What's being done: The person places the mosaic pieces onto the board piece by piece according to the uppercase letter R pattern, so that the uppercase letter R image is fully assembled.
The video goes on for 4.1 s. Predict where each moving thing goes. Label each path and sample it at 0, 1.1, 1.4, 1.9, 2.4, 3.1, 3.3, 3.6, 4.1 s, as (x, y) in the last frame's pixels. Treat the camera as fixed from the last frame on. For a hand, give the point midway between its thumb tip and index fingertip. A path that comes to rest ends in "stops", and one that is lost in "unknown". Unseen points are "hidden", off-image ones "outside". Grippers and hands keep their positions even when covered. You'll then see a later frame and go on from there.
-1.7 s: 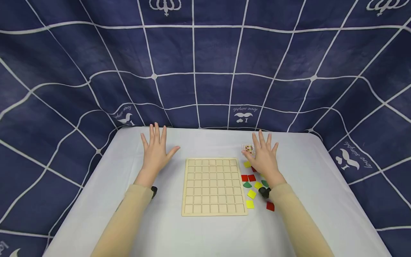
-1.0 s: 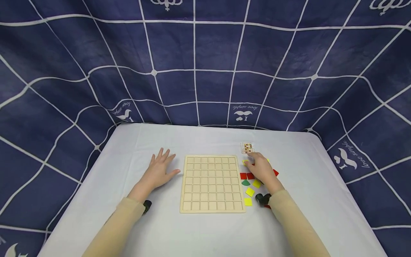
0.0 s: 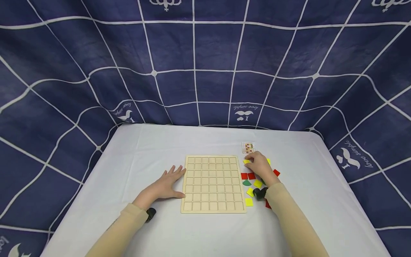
yellow square tile: (247, 161) (243, 163) (219, 165) (208, 165) stops
right hand: (243, 163) (240, 164) (217, 165) (204, 164) (202, 167) (208, 163) (225, 160) (249, 169) (252, 176)

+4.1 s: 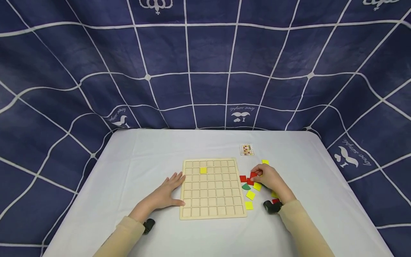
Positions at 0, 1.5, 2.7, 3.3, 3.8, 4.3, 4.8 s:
red square tile: (254, 174) (210, 169) stops
yellow square tile: (263, 175) (263, 175) (263, 175) (263, 177) (264, 176) (253, 168) (226, 166)
right hand: (250, 178) (207, 170) (253, 166) (260, 179) (260, 180) (253, 169) (224, 166)

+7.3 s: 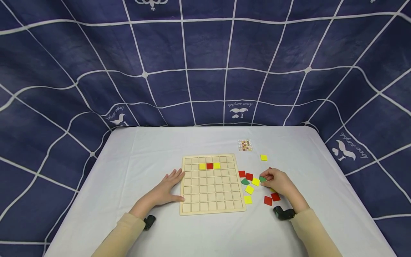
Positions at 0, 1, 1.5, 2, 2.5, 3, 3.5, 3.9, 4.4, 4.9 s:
green quarter-circle tile: (263, 179) (254, 165) (239, 159) (228, 160) (223, 165) stops
right hand: (260, 183) (251, 167) (236, 160) (225, 161) (221, 165) (220, 166) (227, 162) (255, 160) (270, 172) (271, 175)

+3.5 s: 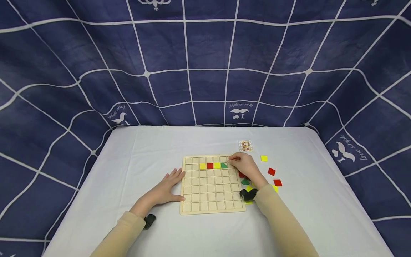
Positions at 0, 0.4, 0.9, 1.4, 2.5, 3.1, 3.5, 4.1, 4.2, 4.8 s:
red square tile: (272, 171) (272, 171) (272, 171) (272, 172) (232, 169) (226, 171) stops
right hand: (228, 162) (255, 160) (270, 173) (271, 176) (230, 171) (223, 171) (223, 172) (234, 169) (237, 169) (245, 181)

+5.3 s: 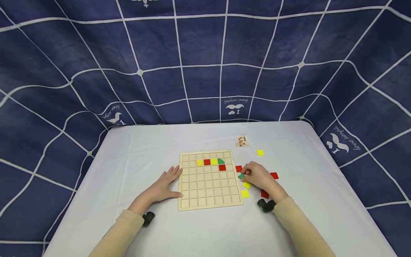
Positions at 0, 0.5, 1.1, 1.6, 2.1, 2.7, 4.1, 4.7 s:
green quarter-circle tile: (241, 176) (242, 178) (242, 179) (238, 171) (225, 173) stops
right hand: (240, 180) (241, 183) (242, 184) (235, 175) (223, 174) (220, 175) (229, 172) (252, 177)

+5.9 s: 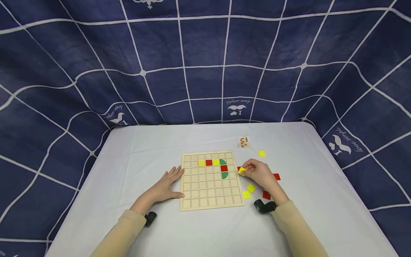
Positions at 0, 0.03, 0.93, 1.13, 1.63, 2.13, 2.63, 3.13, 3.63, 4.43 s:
yellow square tile: (242, 171) (240, 170) (217, 177) stops
red square tile: (248, 173) (248, 173) (248, 173) (248, 173) (248, 173) (248, 173) (248, 173) (248, 172) (249, 172) (234, 169)
right hand: (241, 174) (239, 173) (214, 178) (214, 178) (215, 178) (219, 173) (240, 166) (246, 173) (247, 176) (233, 170)

